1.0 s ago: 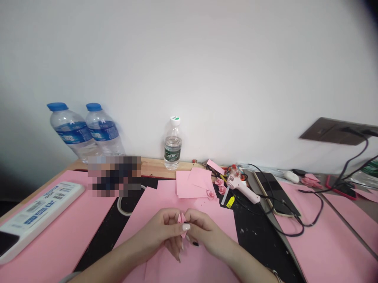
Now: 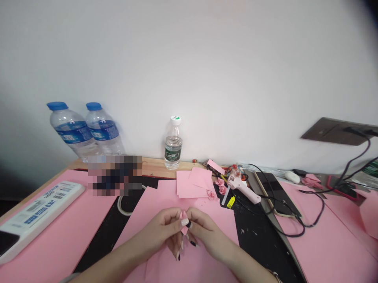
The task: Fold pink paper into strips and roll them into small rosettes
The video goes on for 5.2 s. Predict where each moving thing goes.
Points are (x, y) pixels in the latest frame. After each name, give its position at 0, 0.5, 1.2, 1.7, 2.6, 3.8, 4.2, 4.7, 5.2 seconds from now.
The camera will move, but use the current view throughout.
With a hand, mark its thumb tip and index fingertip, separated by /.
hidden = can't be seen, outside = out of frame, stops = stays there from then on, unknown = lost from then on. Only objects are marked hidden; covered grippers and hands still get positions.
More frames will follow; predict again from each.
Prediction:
left hand: (191, 219)/(183, 228) (189, 221)/(182, 229) (187, 216)/(182, 233) (187, 215)/(180, 236) (185, 213)/(178, 233) (188, 215)/(179, 232) (186, 214)/(177, 231) (183, 213)/(172, 231) (182, 212)/(174, 229)
right hand: (185, 222)/(187, 229) (185, 221)/(187, 230) (184, 224)/(187, 237) (180, 229)/(175, 251) (185, 222)/(188, 239) (180, 225)/(191, 238) (180, 227)/(184, 239) (184, 232)/(184, 239) (185, 223)/(180, 219)

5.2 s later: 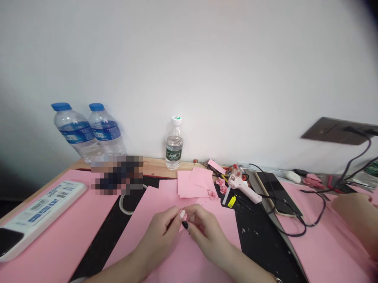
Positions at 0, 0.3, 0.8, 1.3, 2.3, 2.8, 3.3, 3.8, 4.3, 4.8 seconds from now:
small folded pink paper rosette: (183, 217) (185, 225) (187, 229) (187, 227) (185, 227) (185, 228) (184, 221) (185, 222) stops
left hand: (183, 211)/(175, 228) (185, 216)/(175, 233) (186, 222)/(183, 239) (185, 219)/(180, 236) (184, 216)/(180, 234) (185, 219)/(177, 235) (183, 210)/(176, 230) (183, 213)/(175, 230) (183, 217)/(176, 234) (182, 218)/(178, 235)
right hand: (186, 221)/(181, 218) (190, 214)/(194, 228) (191, 218)/(196, 232) (191, 218)/(191, 229) (190, 218)/(182, 221) (189, 220)/(191, 232) (190, 217)/(182, 220) (190, 221)/(191, 231) (189, 223)/(191, 234) (189, 222)/(192, 234)

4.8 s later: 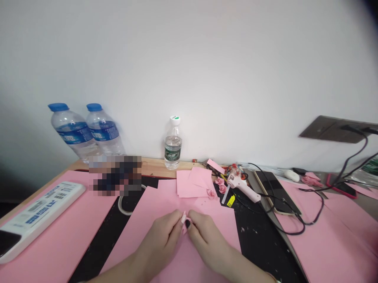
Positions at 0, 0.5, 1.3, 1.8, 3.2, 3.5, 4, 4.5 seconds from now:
small folded pink paper rosette: (185, 223) (184, 219) (183, 220) (184, 219) (185, 213) (184, 212) (184, 211) (187, 218)
left hand: (182, 217)/(177, 235) (180, 215)/(174, 231) (180, 216)/(177, 232) (181, 216)/(179, 232) (185, 207)/(180, 221) (187, 211)/(179, 221) (178, 211)/(170, 222) (177, 218)/(178, 230)
right hand: (188, 222)/(191, 234) (186, 218)/(195, 231) (189, 216)/(189, 208) (192, 220)/(192, 225) (193, 215)/(195, 227) (191, 215)/(194, 226) (187, 214)/(191, 224) (189, 217)/(190, 219)

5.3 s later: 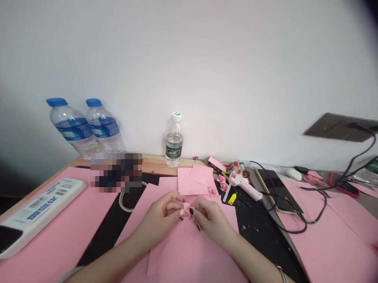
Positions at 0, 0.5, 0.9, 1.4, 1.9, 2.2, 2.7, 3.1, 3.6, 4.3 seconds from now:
small folded pink paper rosette: (187, 210) (185, 215) (186, 214) (183, 210) (186, 214) (185, 217) (184, 221) (183, 221) (188, 214) (188, 218)
left hand: (188, 210)/(186, 204) (189, 212)/(186, 221) (192, 212)/(192, 218) (191, 210)/(192, 215) (194, 212)/(196, 219) (190, 217)/(195, 221) (188, 210)/(185, 228) (187, 211)/(184, 228) (189, 210)/(193, 210) (192, 213)/(201, 215)
right hand: (191, 208)/(192, 218) (191, 214)/(193, 222) (191, 211)/(194, 217) (194, 218)/(188, 211) (195, 222)/(189, 219) (196, 224)/(188, 222) (193, 226)/(184, 223) (195, 228)/(184, 224) (194, 219)/(189, 214) (196, 222)/(188, 218)

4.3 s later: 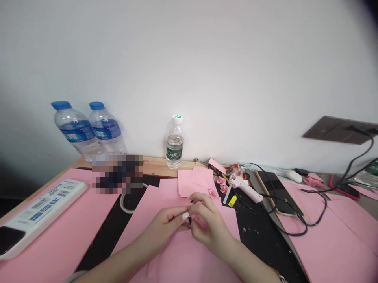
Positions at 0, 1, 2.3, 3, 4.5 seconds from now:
small folded pink paper rosette: (188, 220) (186, 212) (185, 215) (184, 213) (187, 215)
left hand: (192, 214)/(201, 216) (189, 209)/(191, 206) (192, 217)/(189, 215) (191, 214)/(191, 211) (189, 211)/(193, 219)
right hand: (195, 224)/(188, 220) (193, 220)/(189, 214) (195, 213)/(195, 218) (198, 211)/(196, 217) (197, 225)/(189, 218)

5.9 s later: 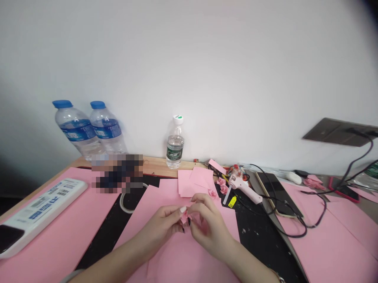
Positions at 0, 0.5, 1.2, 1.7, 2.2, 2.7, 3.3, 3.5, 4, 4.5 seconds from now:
small folded pink paper rosette: (184, 217) (184, 219) (183, 220) (183, 221) (182, 224) (182, 225) (180, 225) (181, 222) (185, 216) (184, 216)
left hand: (188, 208)/(190, 223) (188, 209)/(185, 229) (188, 209)/(186, 220) (188, 210)/(185, 222) (189, 211)/(185, 226) (190, 211)/(188, 227) (188, 209)/(179, 231) (187, 207)/(184, 226) (187, 209)/(191, 211) (187, 209)/(191, 209)
right hand: (196, 224)/(187, 217) (195, 227)/(185, 224) (194, 227)/(185, 224) (192, 229)/(184, 225) (193, 231)/(184, 229) (194, 234)/(184, 230) (191, 229)/(180, 228) (192, 225)/(184, 223) (196, 218)/(188, 215) (196, 220)/(187, 218)

